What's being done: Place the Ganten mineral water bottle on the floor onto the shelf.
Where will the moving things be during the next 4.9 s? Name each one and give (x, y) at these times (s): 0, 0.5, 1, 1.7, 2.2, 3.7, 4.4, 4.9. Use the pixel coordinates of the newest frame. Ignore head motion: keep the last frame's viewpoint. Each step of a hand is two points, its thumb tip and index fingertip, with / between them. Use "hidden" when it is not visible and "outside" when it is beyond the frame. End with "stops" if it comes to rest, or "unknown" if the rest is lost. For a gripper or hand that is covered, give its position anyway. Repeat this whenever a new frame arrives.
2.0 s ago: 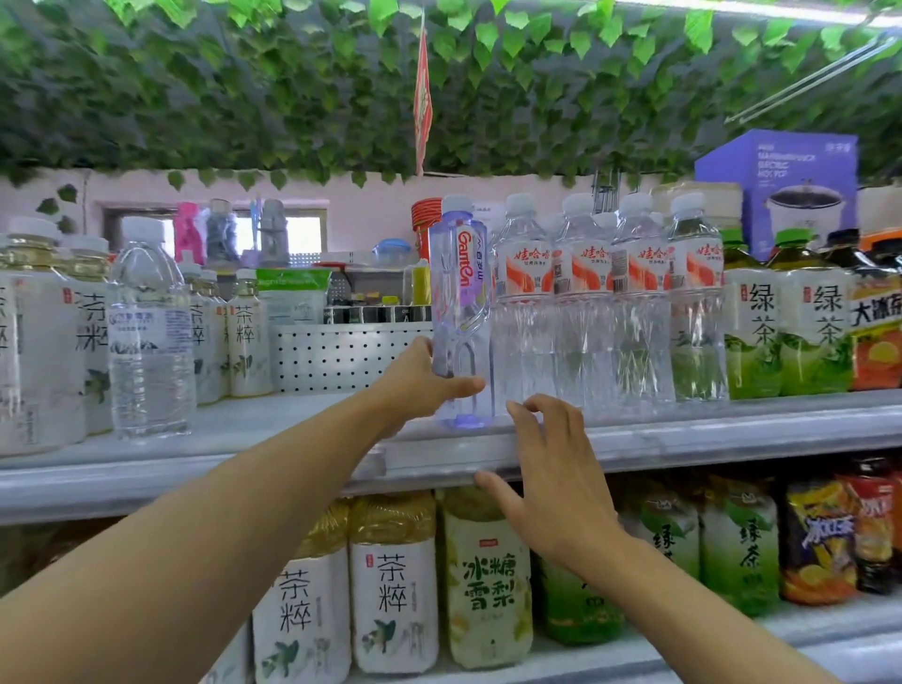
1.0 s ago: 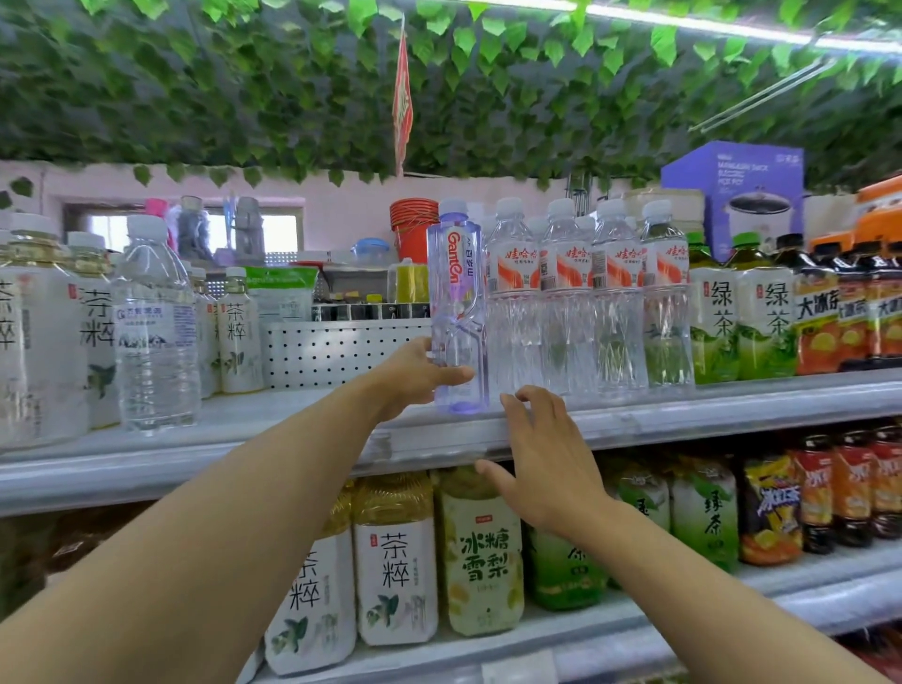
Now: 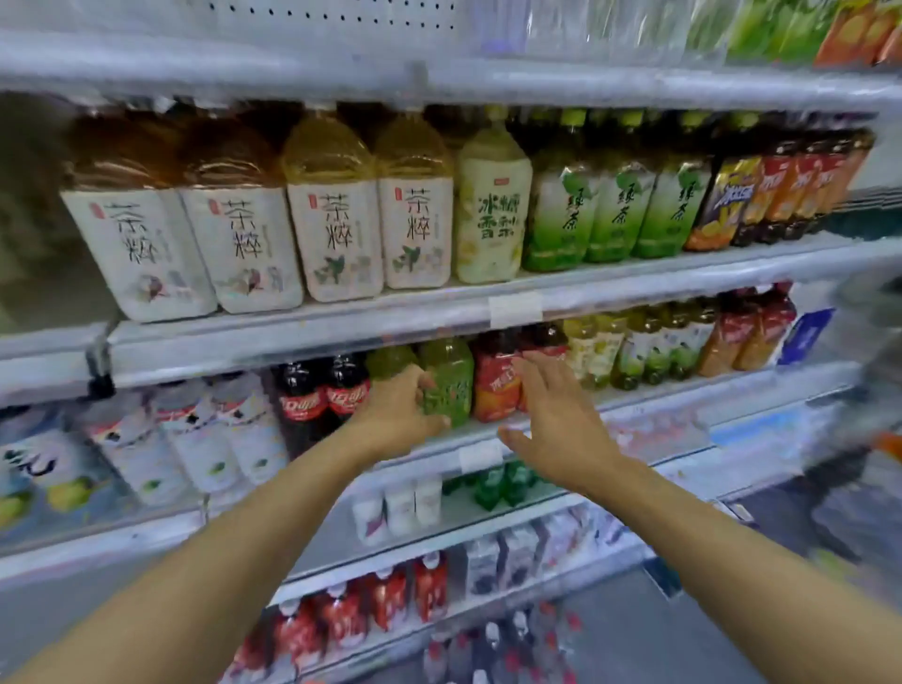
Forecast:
purple-tinted Ganten water bottle: hidden outside outside outside outside (487, 493) (501, 292) outside
left hand: (451, 418)/(432, 385) (467, 564)/(450, 537) outside/(438, 672) outside outside (515, 517)/(464, 462) (534, 314)/(463, 250) outside
right hand: (494, 422)/(514, 353) (524, 560)/(526, 501) (521, 660)/(513, 610) outside outside (463, 430)/(476, 409) (494, 113)/(487, 87) (458, 21)/outside

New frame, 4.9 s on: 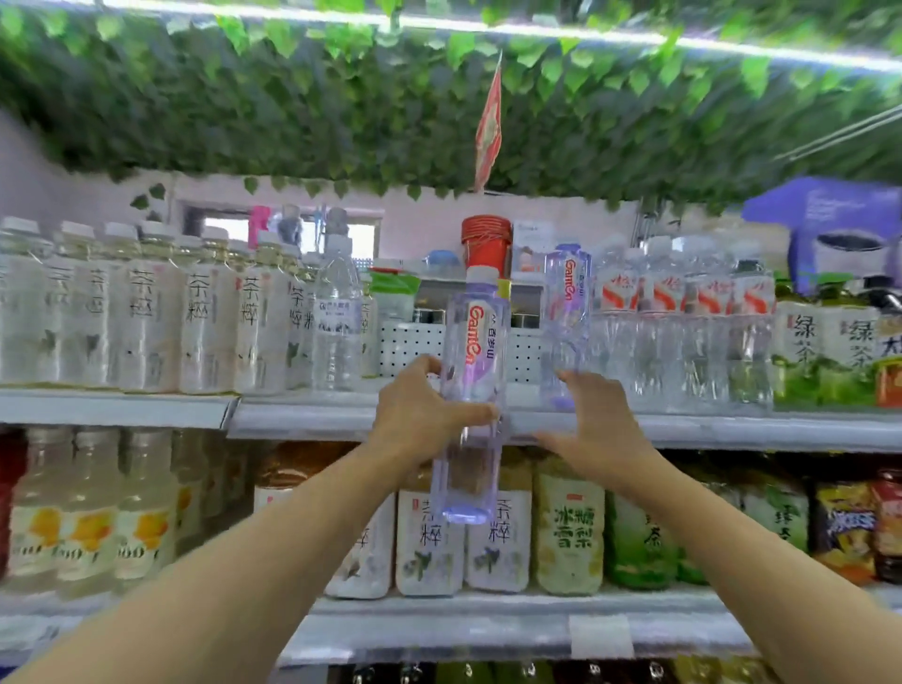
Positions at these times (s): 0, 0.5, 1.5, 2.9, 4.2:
purple-tinted Ganten water bottle: (472, 398) (495, 300) (515, 320) (538, 322) (536, 323)
left hand: (500, 410)/(460, 370) (520, 307)/(478, 283) (527, 374)/(506, 348) (540, 382)/(539, 357) (523, 379)/(515, 353)
right hand: (528, 422)/(554, 364) (513, 423)/(535, 369) (519, 433)/(537, 402) (518, 429)/(532, 393) (544, 384)/(584, 355)

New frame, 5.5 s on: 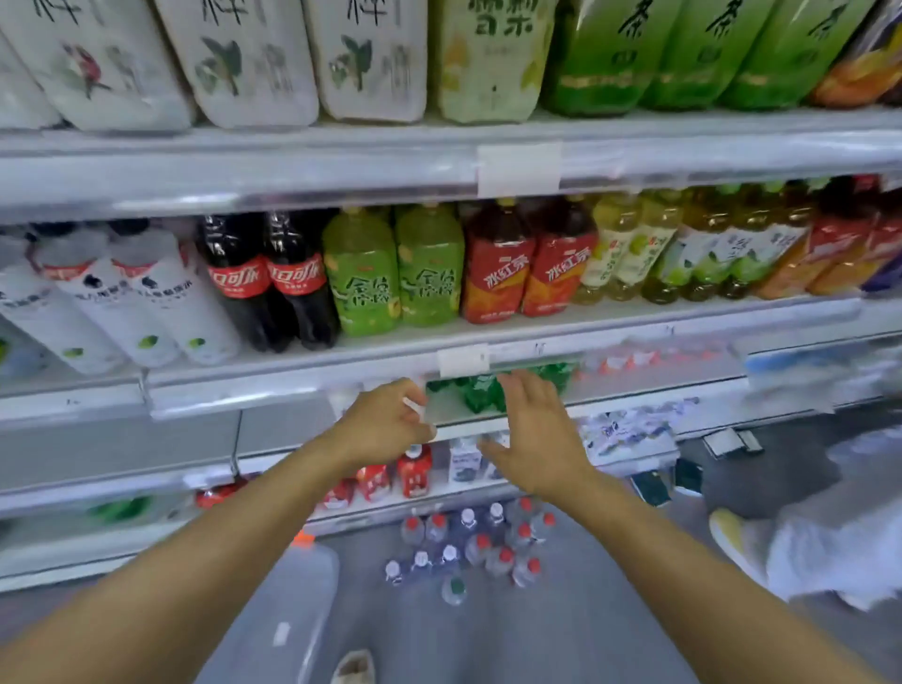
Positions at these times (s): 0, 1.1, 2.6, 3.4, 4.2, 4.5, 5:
purple-tinted Ganten water bottle: (395, 573) (395, 573) (352, 538) (334, 458) hidden hidden hidden
left hand: (432, 427)/(428, 405) (375, 588)/(364, 568) (344, 568)/(335, 524) (362, 473)/(341, 424) outside unknown
right hand: (475, 432)/(499, 368) (401, 588)/(407, 547) (349, 515)/(367, 501) (306, 367)/(353, 350) unknown

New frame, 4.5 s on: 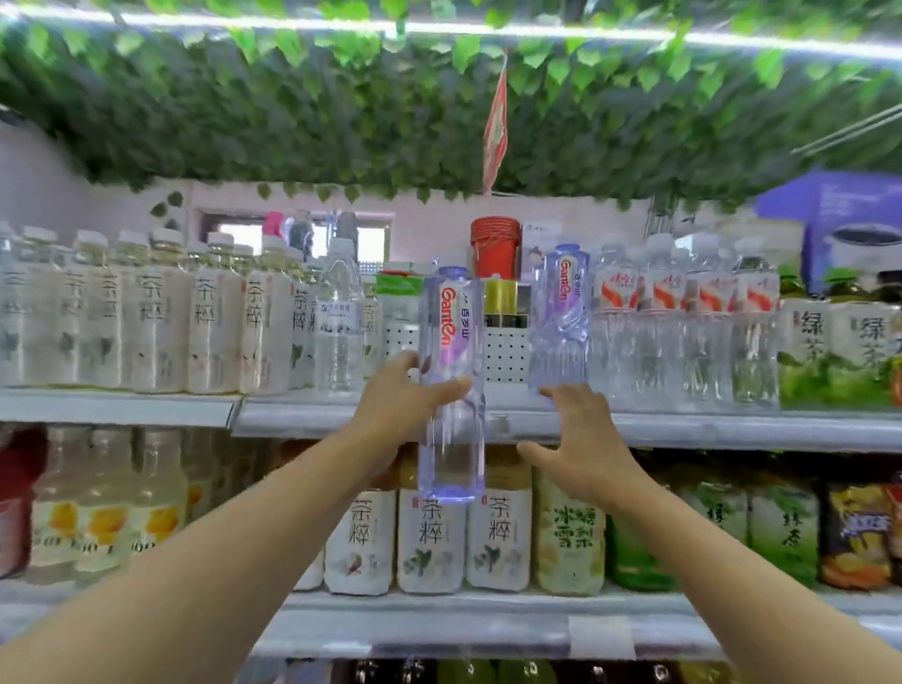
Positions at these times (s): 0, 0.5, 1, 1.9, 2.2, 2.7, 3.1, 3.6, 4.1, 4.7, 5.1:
purple-tinted Ganten water bottle: (452, 381) (459, 287) (477, 320) (514, 324) stops
left hand: (469, 378)/(443, 367) (480, 289)/(464, 286) (496, 320)/(483, 313) (524, 357)/(503, 333) (534, 360)/(520, 334) (530, 367)/(534, 352) (529, 367)/(534, 351) (515, 369)/(512, 350) (538, 397)/(536, 380) outside outside
right hand: (515, 435)/(534, 381) (483, 412)/(507, 363) (486, 428)/(514, 388) (499, 436)/(522, 401) (500, 436)/(520, 402) (499, 436)/(521, 401) (500, 437)/(521, 402) (498, 437)/(520, 402) (537, 492)/(557, 445) outside outside

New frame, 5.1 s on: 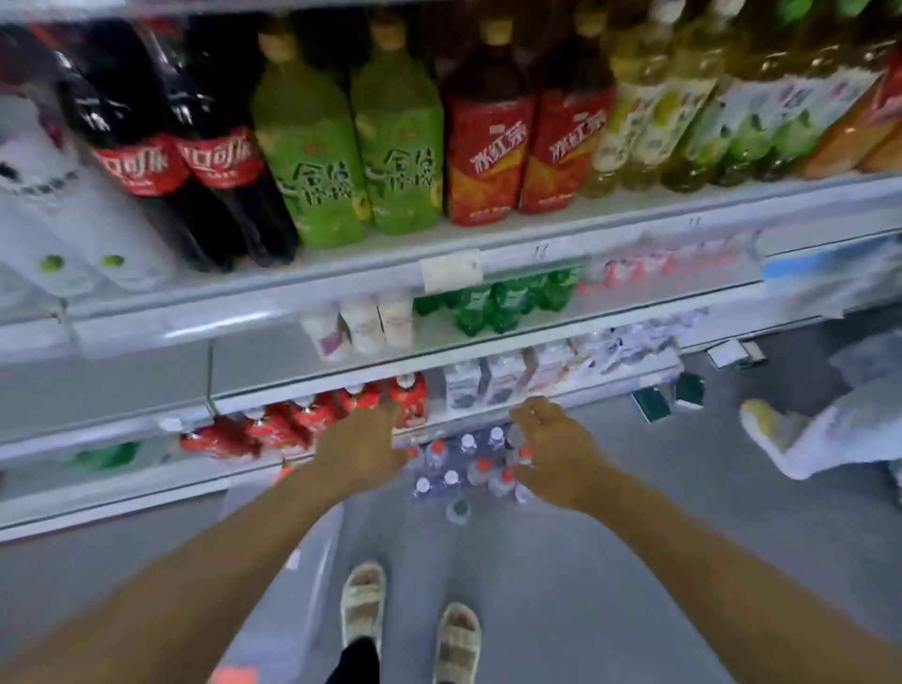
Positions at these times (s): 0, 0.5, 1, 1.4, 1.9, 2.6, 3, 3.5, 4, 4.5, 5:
purple-tinted Ganten water bottle: (423, 488) (423, 488) (423, 488) (418, 487) (414, 484) (420, 437) (427, 359) outside hidden hidden hidden
left hand: (411, 450)/(401, 418) (381, 513)/(376, 487) (384, 517)/(380, 488) (387, 514)/(383, 489) (386, 507)/(383, 477) (418, 476)/(418, 410) (439, 406)/(434, 328) (458, 35)/outside unknown
right hand: (509, 461)/(510, 406) (439, 517)/(439, 474) (425, 501)/(424, 468) (424, 504)/(428, 477) (412, 479)/(424, 458) (423, 385)/(468, 382) (427, 263)/(488, 255) unknown

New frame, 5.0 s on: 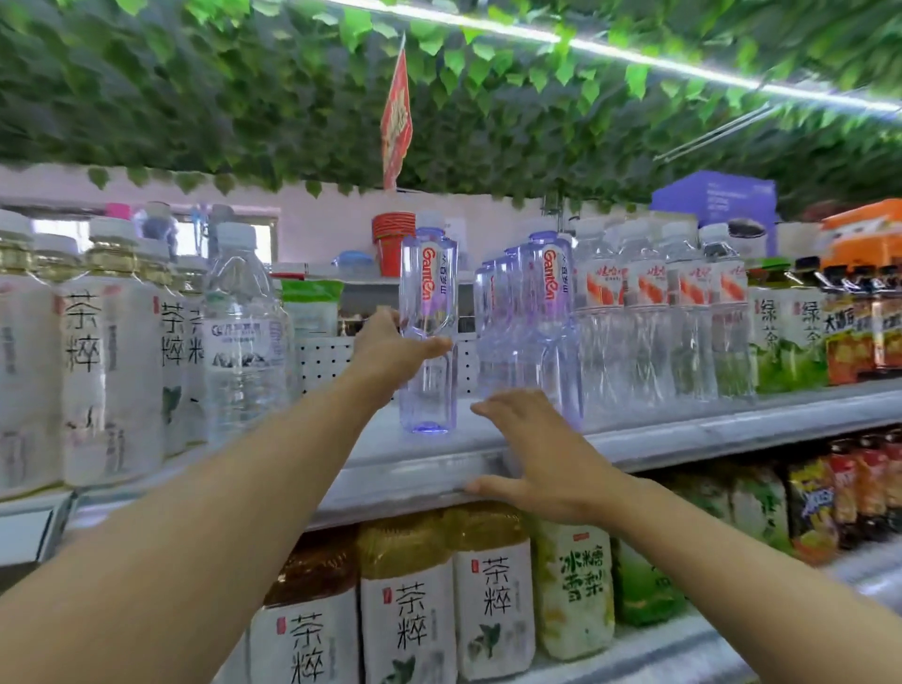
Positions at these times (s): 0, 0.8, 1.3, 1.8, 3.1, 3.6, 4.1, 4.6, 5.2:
purple-tinted Ganten water bottle: (428, 324) (427, 330) (445, 333) (461, 332) (464, 333) (468, 338) (468, 338) hidden hidden
left hand: (452, 338)/(421, 325) (450, 366)/(415, 330) (463, 365)/(429, 335) (468, 374)/(449, 350) (471, 380)/(464, 363) (461, 380)/(448, 370) (601, 652)/(586, 623) outside outside
right hand: (458, 479)/(465, 395) (466, 492)/(463, 422) (468, 494)/(466, 423) (468, 494)/(466, 424) (467, 497)/(468, 422) (469, 496)/(469, 424) outside/(576, 614) outside outside

